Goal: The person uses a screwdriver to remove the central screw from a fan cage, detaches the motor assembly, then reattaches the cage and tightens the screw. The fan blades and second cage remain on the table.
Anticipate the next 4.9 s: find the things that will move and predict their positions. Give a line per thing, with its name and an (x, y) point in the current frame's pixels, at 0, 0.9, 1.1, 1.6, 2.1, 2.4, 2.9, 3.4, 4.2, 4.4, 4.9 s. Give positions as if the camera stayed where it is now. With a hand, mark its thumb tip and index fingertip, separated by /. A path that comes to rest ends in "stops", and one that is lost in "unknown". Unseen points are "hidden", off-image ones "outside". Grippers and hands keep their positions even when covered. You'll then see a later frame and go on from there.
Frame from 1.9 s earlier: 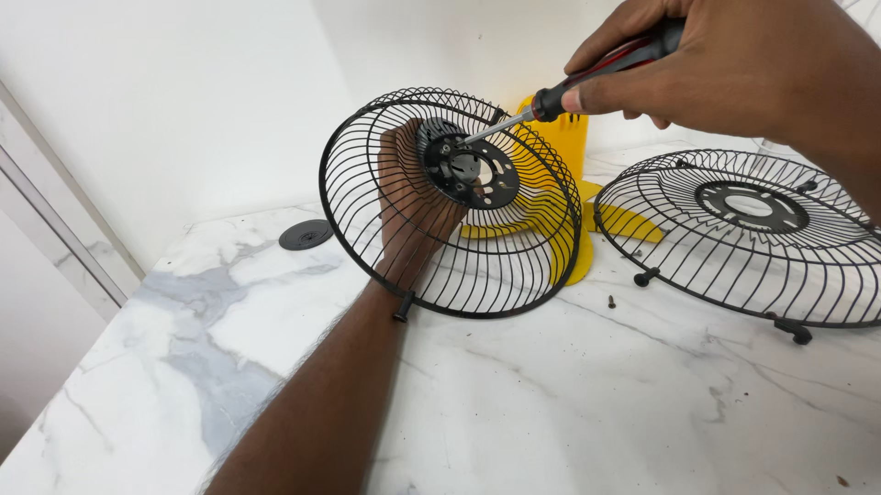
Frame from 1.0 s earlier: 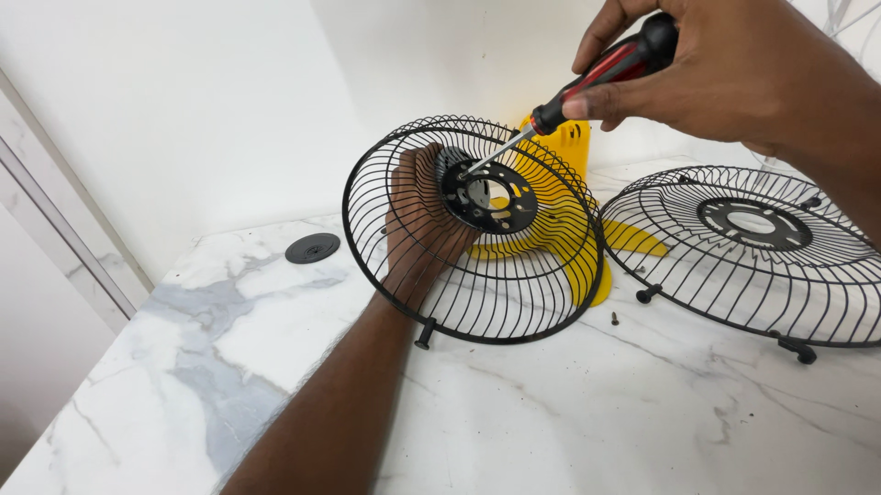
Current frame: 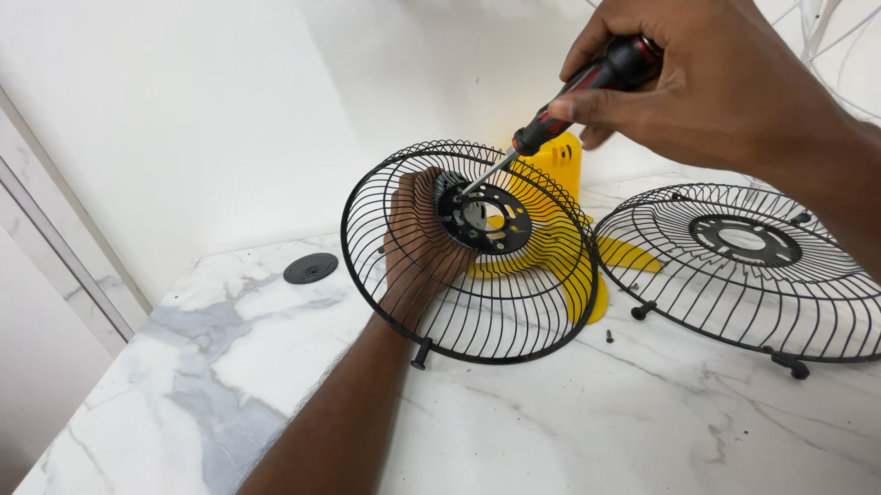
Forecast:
black wire fan cage: (472, 247) (479, 254) (482, 251) (490, 252) (491, 251) (495, 251) (495, 251) (498, 251) (507, 253) stops
red and black screwdriver: (553, 121) (553, 137) (553, 132) (548, 138) (548, 141) (551, 140) (555, 137) (559, 143) stops
grey metal fan motor: (458, 203) (467, 216) (467, 212) (473, 214) (476, 217) (479, 220) (478, 221) (477, 222) (487, 228) stops
left hand: (498, 232)/(441, 173) (509, 239)/(460, 198) (510, 240)/(457, 190) (518, 248)/(461, 191) (519, 245)/(468, 201) (518, 253)/(465, 190) (517, 254)/(454, 177) (520, 247)/(455, 176) (503, 266)/(463, 184) (506, 269)/(466, 190) (511, 265)/(448, 181)
right hand: (557, 112)/(581, 87) (563, 135)/(577, 97) (583, 136)/(580, 98) (556, 135)/(572, 74) (564, 135)/(584, 95) (564, 137)/(569, 92) (571, 130)/(573, 88) (565, 117)/(589, 102) (575, 151)/(578, 118) (574, 148)/(572, 110) (576, 133)/(594, 94)

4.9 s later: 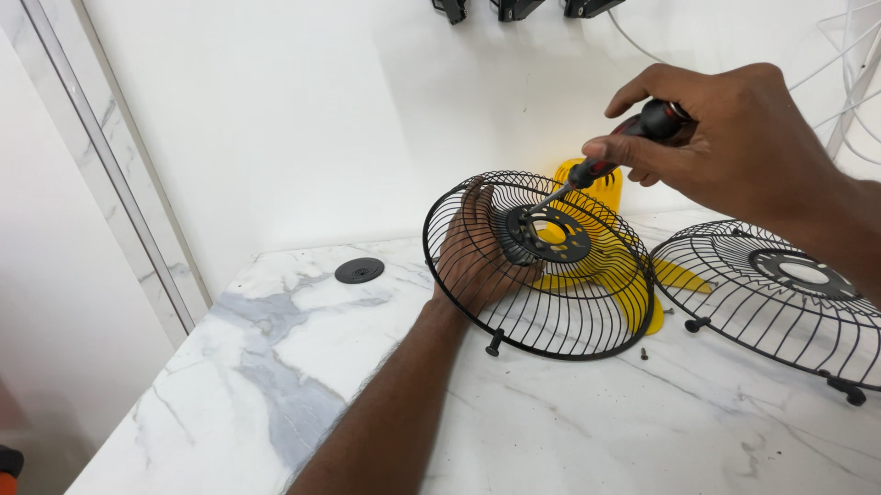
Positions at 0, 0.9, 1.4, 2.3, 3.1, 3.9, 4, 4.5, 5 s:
black wire fan cage: (540, 261) (543, 261) (545, 262) (523, 242) (534, 243) (530, 244) (534, 247) (526, 235) (495, 224)
red and black screwdriver: (602, 161) (612, 144) (617, 149) (607, 131) (612, 124) (613, 121) (611, 121) (617, 115) (590, 101)
grey metal fan motor: (519, 238) (521, 238) (522, 238) (512, 221) (518, 222) (515, 223) (518, 226) (515, 214) (498, 201)
left hand: (540, 273)/(485, 190) (540, 272)/(491, 195) (541, 269)/(495, 200) (541, 241)/(487, 180) (546, 249)/(523, 204) (550, 251)/(496, 186) (550, 250)/(493, 186) (553, 242)/(495, 171) (532, 219)/(483, 163)
right hand: (615, 152)/(633, 117) (627, 126)/(652, 105) (641, 120)/(665, 115) (632, 121)/(647, 78) (632, 113)/(641, 63) (644, 86)/(666, 77) (638, 79)/(651, 64) (652, 71)/(663, 57) (620, 58)/(639, 42)

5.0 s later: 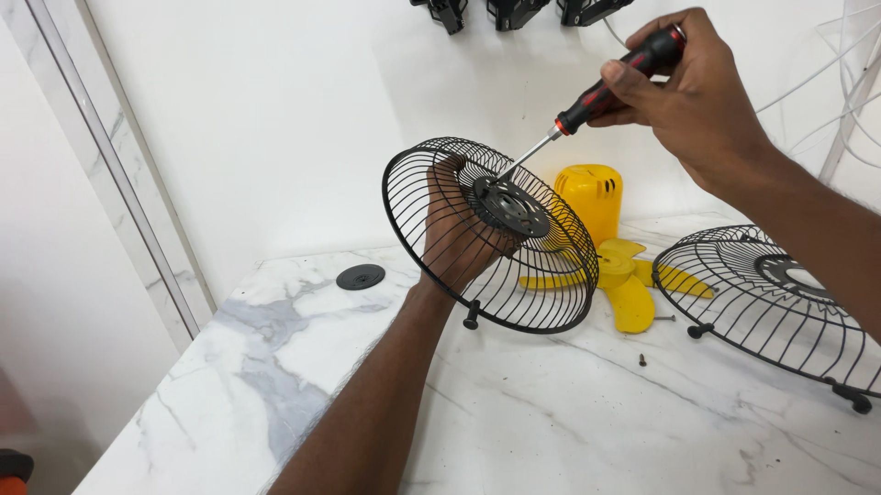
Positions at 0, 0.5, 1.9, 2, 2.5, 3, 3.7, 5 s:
black wire fan cage: (494, 230) (484, 213) (498, 247) (496, 244) (485, 220) (484, 191) (524, 258) (488, 222)
red and black screwdriver: (586, 107) (558, 96) (557, 153) (554, 150) (544, 144) (551, 119) (579, 131) (593, 128)
grey metal fan motor: (497, 206) (490, 191) (467, 237) (467, 237) (485, 220) (484, 197) (512, 252) (474, 219)
left hand: (530, 224)/(481, 169) (521, 220)/(470, 174) (474, 242)/(476, 229) (469, 230)/(460, 216) (459, 201)/(476, 195) (431, 166)/(486, 167) (476, 223)/(493, 218) (445, 192)/(449, 184)
right hand: (615, 64)/(634, 48) (570, 50)/(607, 10) (563, 127)/(603, 98) (562, 127)/(601, 96) (556, 129)/(593, 99) (566, 109)/(602, 79) (572, 93)/(611, 42) (608, 123)/(611, 109)

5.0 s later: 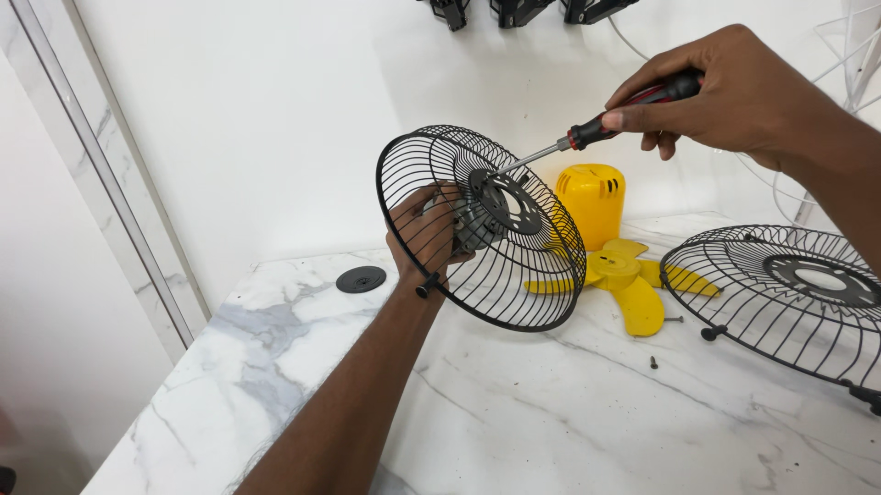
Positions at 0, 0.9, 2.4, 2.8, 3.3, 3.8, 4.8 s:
black wire fan cage: (486, 224) (434, 189) (518, 188) (504, 186) (496, 185) (462, 182) (480, 200)
red and black screwdriver: (596, 129) (557, 173) (611, 218) (597, 222) (598, 210) (583, 178) (584, 217)
grey metal fan motor: (472, 221) (428, 195) (478, 182) (464, 185) (461, 188) (437, 190) (448, 197)
left hand: (442, 194)/(447, 185) (422, 164)/(403, 161) (491, 171)/(394, 131) (473, 174)/(406, 186) (471, 167)/(446, 189) (438, 165)/(446, 172) (459, 176)/(446, 187)
right hand: (612, 124)/(614, 110) (569, 184)/(554, 167) (608, 218)/(610, 234) (592, 217)/(596, 238) (599, 216)/(599, 221) (583, 201)/(595, 175) (584, 234)/(582, 223)

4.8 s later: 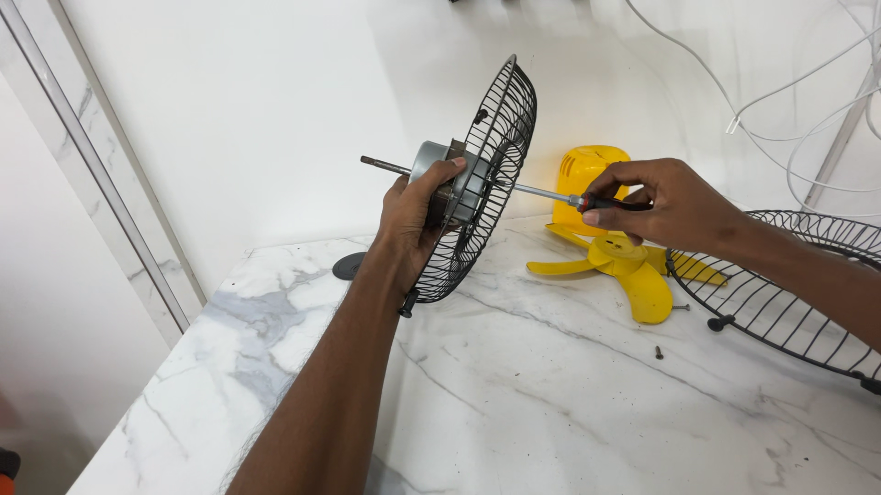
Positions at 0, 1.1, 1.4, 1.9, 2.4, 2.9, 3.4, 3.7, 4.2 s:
black wire fan cage: (480, 186) (483, 185) (494, 197) (500, 192) (494, 194) (488, 193) (487, 199) (488, 200) (487, 187)
red and black screwdriver: (589, 202) (594, 195) (610, 221) (590, 209) (606, 221) (593, 208) (604, 235) (604, 216) (606, 216)
grey metal fan motor: (447, 183) (450, 184) (460, 189) (462, 187) (460, 192) (458, 192) (463, 197) (459, 195) (462, 187)
left hand: (457, 161)/(446, 172) (460, 167)/(445, 176) (473, 179)/(453, 179) (478, 171)/(467, 190) (475, 172)/(470, 196) (471, 168)/(464, 193) (474, 177)/(475, 202) (473, 177)/(469, 204) (471, 164)/(472, 192)
right hand: (590, 220)/(588, 209) (592, 209)/(592, 199) (603, 213)/(596, 239) (597, 224)/(589, 214) (600, 213)/(597, 245) (601, 223)/(592, 220) (604, 223)/(596, 261) (615, 234)/(600, 228) (613, 207)/(598, 230)

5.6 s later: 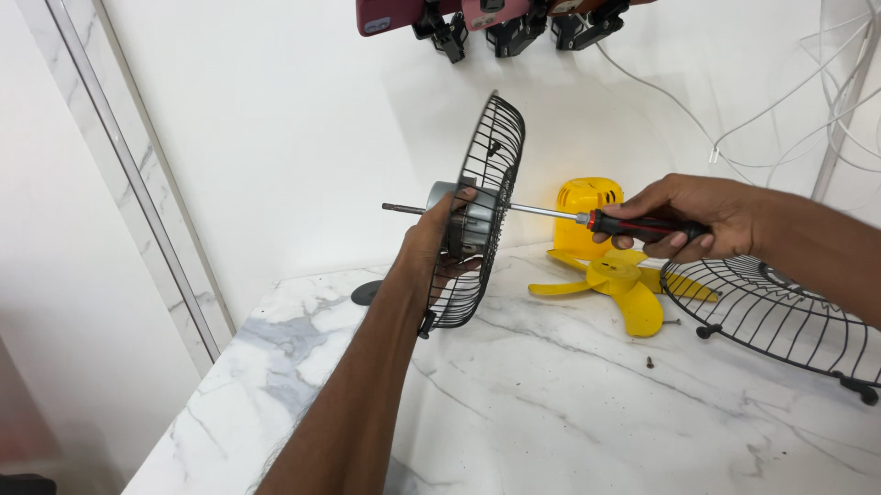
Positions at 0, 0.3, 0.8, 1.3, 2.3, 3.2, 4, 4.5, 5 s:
black wire fan cage: (480, 214) (480, 213) (489, 219) (489, 225) (473, 225) (461, 219) (470, 217) (480, 222) (494, 233)
red and black screwdriver: (603, 221) (605, 211) (596, 220) (606, 250) (601, 247) (585, 236) (592, 235) (596, 243) (609, 273)
left hand: (470, 195)/(473, 219) (470, 188)/(472, 217) (478, 197)/(476, 222) (481, 204)/(478, 228) (468, 203)/(471, 225) (458, 195)/(465, 207) (464, 187)/(458, 214) (476, 195)/(459, 218) (489, 206)/(469, 227)
right hand: (611, 210)/(615, 238) (618, 224)/(603, 215) (611, 229)/(604, 221) (608, 235)/(599, 269) (592, 235)/(601, 270) (577, 242)/(585, 254) (595, 243)/(588, 241) (595, 247)/(593, 255) (619, 261)/(597, 291)

